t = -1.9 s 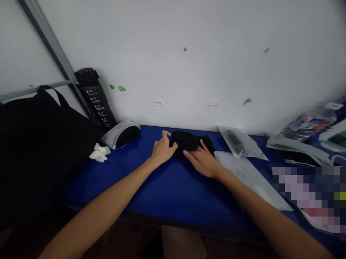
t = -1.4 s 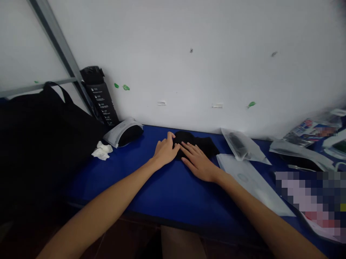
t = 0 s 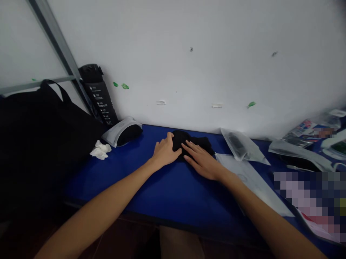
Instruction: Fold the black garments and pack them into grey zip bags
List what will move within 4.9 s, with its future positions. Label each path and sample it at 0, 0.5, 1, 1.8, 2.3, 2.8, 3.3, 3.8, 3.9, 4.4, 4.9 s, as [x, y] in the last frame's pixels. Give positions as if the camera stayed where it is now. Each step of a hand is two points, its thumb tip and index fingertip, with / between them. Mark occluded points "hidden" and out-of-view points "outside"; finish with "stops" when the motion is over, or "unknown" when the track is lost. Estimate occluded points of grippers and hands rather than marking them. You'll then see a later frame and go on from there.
black garment: [190, 143] [181, 140] [193, 146] [186, 144] [188, 147] stops
left hand: [180, 149]/[175, 139] [171, 141]/[171, 129] [186, 157]/[197, 142] [171, 152]/[184, 141] [186, 158]/[194, 139] [188, 163]/[194, 139] [192, 164]/[196, 142] [191, 163]/[197, 142] [191, 162]/[197, 142] [191, 162]/[196, 140] [188, 156]/[193, 144]
right hand: [184, 158]/[180, 145] [188, 153]/[182, 147] [186, 162]/[183, 159] [188, 152]/[187, 155] [189, 154]/[187, 155] [190, 154]/[189, 157] [192, 156]/[190, 159] [192, 156]/[191, 158] [192, 155]/[191, 159] [195, 158]/[191, 157] [202, 155]/[215, 162]

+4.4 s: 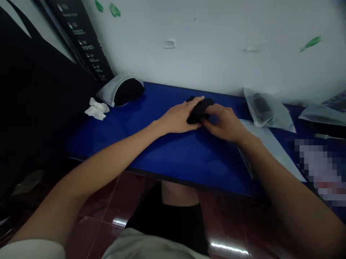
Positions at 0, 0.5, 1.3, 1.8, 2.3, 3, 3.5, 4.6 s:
black garment: [200, 110] [198, 110] [200, 111] [209, 129] [206, 131] [201, 134] stops
grey zip bag with printed logo: [269, 150] [269, 150] [255, 150] [243, 141] [235, 129] [208, 100] [208, 100] [186, 99]
left hand: [199, 125]/[209, 98] [196, 118]/[204, 104] [191, 119]/[208, 103] [201, 142]/[222, 131] unknown
right hand: [204, 120]/[199, 119] [213, 117]/[227, 125] [229, 128]/[224, 122] [229, 116]/[221, 105] [227, 105]/[220, 98] [209, 107]/[205, 94] [212, 107]/[209, 93] [194, 129]/[188, 113]

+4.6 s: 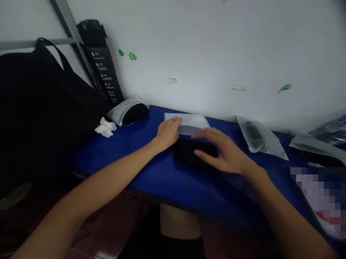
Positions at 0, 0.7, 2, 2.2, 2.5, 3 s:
black garment: [194, 153] [194, 152] [185, 151] [188, 150] [192, 152] [195, 143]
grey zip bag with printed logo: [188, 124] [188, 124] [206, 131] [202, 129] [198, 127] [197, 124]
left hand: [174, 127]/[183, 120] [174, 128]/[180, 123] [187, 136]/[186, 134] [186, 133]/[189, 130] [184, 132]/[190, 126] [186, 130]/[191, 122]
right hand: [195, 152]/[189, 137] [210, 161]/[185, 139] [186, 151]/[170, 139] [192, 151]/[174, 138] [196, 156]/[179, 144] [200, 149]/[188, 134]

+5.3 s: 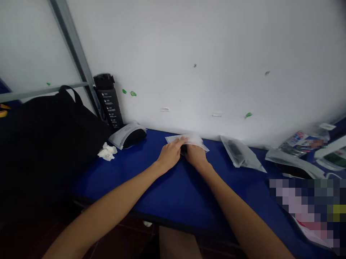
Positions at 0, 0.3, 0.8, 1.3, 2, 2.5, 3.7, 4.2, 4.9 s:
black garment: hidden [185, 150] [186, 153] [189, 159] [185, 152] [189, 154] [191, 145] hidden hidden
grey zip bag with printed logo: [189, 142] [190, 142] [194, 146] [198, 150] [188, 146] [188, 147] [191, 141] [189, 146] [194, 147]
left hand: [177, 148]/[188, 138] [178, 149]/[191, 140] [179, 151]/[193, 145] [181, 156]/[197, 149] [169, 151]/[185, 143] [181, 150]/[187, 143] [179, 141]/[176, 134] [183, 149]/[178, 141] [185, 150]/[179, 145]

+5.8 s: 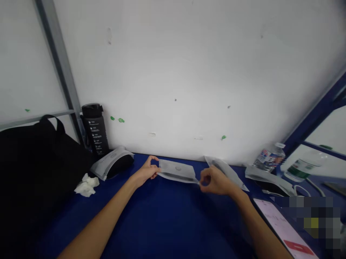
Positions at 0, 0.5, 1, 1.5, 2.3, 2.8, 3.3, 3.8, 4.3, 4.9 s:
grey zip bag with printed logo: [178, 171] [182, 178] [222, 167] [227, 168] [240, 173] [234, 185] stops
grey zip bag with dark contents: [227, 172] [227, 172] [227, 172] [227, 172] [227, 172] [213, 165] [198, 170] [181, 173] stops
left hand: [162, 170]/[158, 162] [168, 168]/[170, 166] [167, 166]/[169, 164] [167, 173]/[170, 170] [168, 175]/[172, 175] [168, 176]/[172, 178] [171, 171]/[174, 161] [163, 167]/[166, 169] [169, 171]/[169, 174] [168, 174]/[167, 173]
right hand: [198, 184]/[203, 186] [181, 190]/[177, 167] [213, 168]/[220, 157] [211, 170]/[216, 159] [211, 166]/[213, 160] [209, 175]/[206, 173] [196, 171]/[193, 173] [188, 179]/[184, 180] [189, 176]/[185, 177] [187, 178]/[185, 179]

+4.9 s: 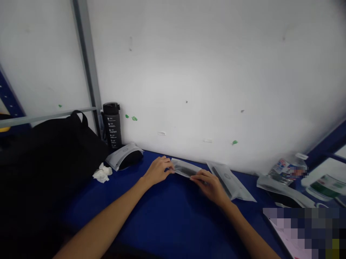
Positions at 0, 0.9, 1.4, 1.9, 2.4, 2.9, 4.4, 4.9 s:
grey zip bag with dark contents: [187, 169] [186, 169] [187, 171] [187, 170] [190, 170] [191, 170] [190, 178] [191, 183]
left hand: [174, 171]/[173, 171] [176, 173]/[176, 177] [181, 178]/[182, 180] [186, 184]/[185, 184] [179, 175]/[177, 176] [176, 173]/[176, 174] [188, 190]/[192, 181] [186, 185]/[190, 180]
right hand: [193, 178]/[190, 179] [196, 177]/[194, 178] [190, 180]/[188, 179] [189, 181]/[184, 178] [194, 177]/[192, 176] [196, 178]/[192, 177] [193, 180]/[197, 187] [191, 178]/[185, 166]

